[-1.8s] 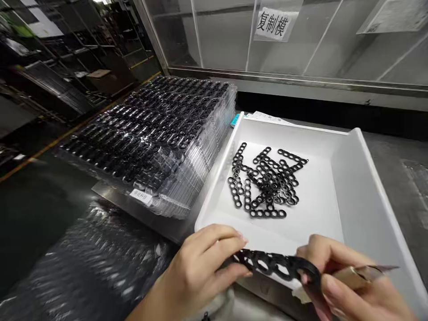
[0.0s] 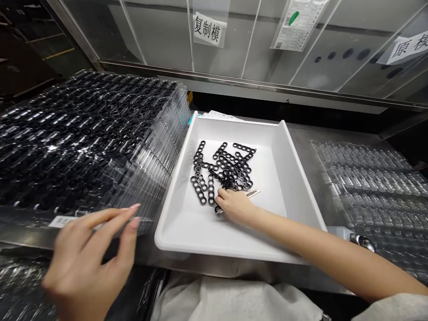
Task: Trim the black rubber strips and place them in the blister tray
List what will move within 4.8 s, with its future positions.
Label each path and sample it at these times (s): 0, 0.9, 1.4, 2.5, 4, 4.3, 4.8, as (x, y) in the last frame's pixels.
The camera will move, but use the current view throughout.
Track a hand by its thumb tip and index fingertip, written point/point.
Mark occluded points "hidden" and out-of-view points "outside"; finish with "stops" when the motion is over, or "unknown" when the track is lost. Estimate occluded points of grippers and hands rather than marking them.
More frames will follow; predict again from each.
black rubber strip with holes: (219, 208) (242, 212) (242, 224) (77, 204) hidden hidden hidden
craft knife with cream handle: (250, 193) (282, 217) (281, 222) hidden (244, 215) stops
left hand: (135, 225)/(135, 208) (227, 229)/(224, 214) (242, 242)/(232, 224) (92, 205)/(76, 195) (149, 232)/(94, 230) (153, 225)/(111, 224) (149, 225)/(101, 224)
right hand: (225, 204)/(222, 203) (262, 203)/(266, 193) (259, 209)/(261, 207) (248, 215)/(244, 210) (243, 218)/(240, 211) stops

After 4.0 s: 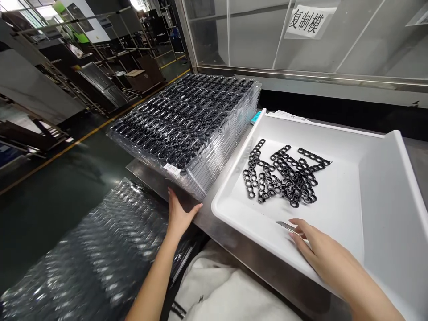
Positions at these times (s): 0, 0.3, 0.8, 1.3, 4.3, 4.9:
craft knife with cream handle: (294, 229) (295, 229) (294, 230) (294, 230) (302, 224) (308, 239)
left hand: (200, 203)/(170, 185) (202, 200)/(178, 186) (201, 198)/(174, 183) (198, 195)/(166, 180) (178, 192)/(153, 168) (117, 277)/(127, 263)
right hand: (293, 231)/(289, 224) (293, 231)/(289, 225) (293, 232)/(289, 226) (293, 232)/(289, 225) (292, 230)/(283, 231) (328, 241)/(313, 234)

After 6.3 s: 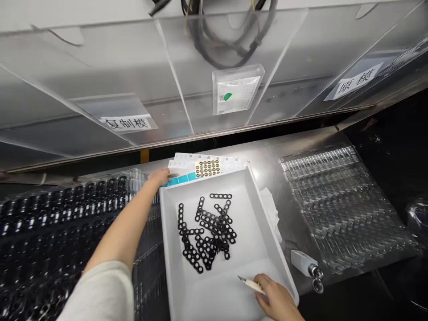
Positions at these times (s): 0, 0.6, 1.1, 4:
craft knife with cream handle: (253, 285) (256, 288) outside (270, 246)
long strip of blue labels: (181, 179) (147, 245) (214, 319) hidden
left hand: (172, 180)/(168, 177) (132, 234)/(127, 235) outside unknown
right hand: (260, 292)/(256, 287) (255, 297)/(254, 297) outside (277, 249)/(279, 247)

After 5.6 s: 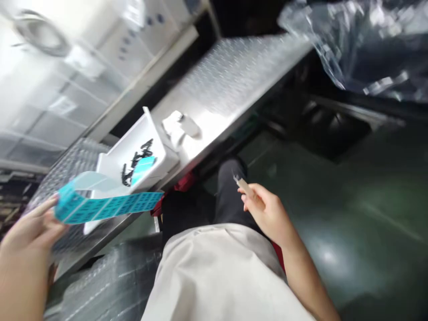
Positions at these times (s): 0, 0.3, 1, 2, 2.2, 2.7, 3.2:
craft knife with cream handle: (245, 188) (156, 183) outside hidden hidden hidden hidden
long strip of blue labels: hidden (110, 206) outside hidden hidden hidden hidden
right hand: (241, 195)/(237, 193) (139, 195)/(152, 196) outside unknown

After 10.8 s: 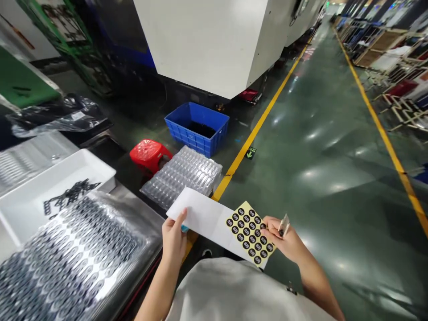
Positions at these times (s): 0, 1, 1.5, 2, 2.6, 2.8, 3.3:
craft knife with cream handle: (284, 226) (252, 92) (210, 87) (170, 82) (132, 92) (125, 93) (40, 90)
long strip of blue labels: (203, 217) (234, 105) (206, 102) (167, 80) (140, 102) (136, 109) (58, 119)
yellow sheet of round black stickers: (251, 234) (246, 101) (207, 93) (168, 85) (146, 95) (139, 98) (50, 107)
left hand: (189, 209)/(186, 208) (226, 100)/(227, 104) (202, 100)/(205, 104) unknown
right hand: (263, 228)/(281, 235) (246, 96)/(253, 96) unknown

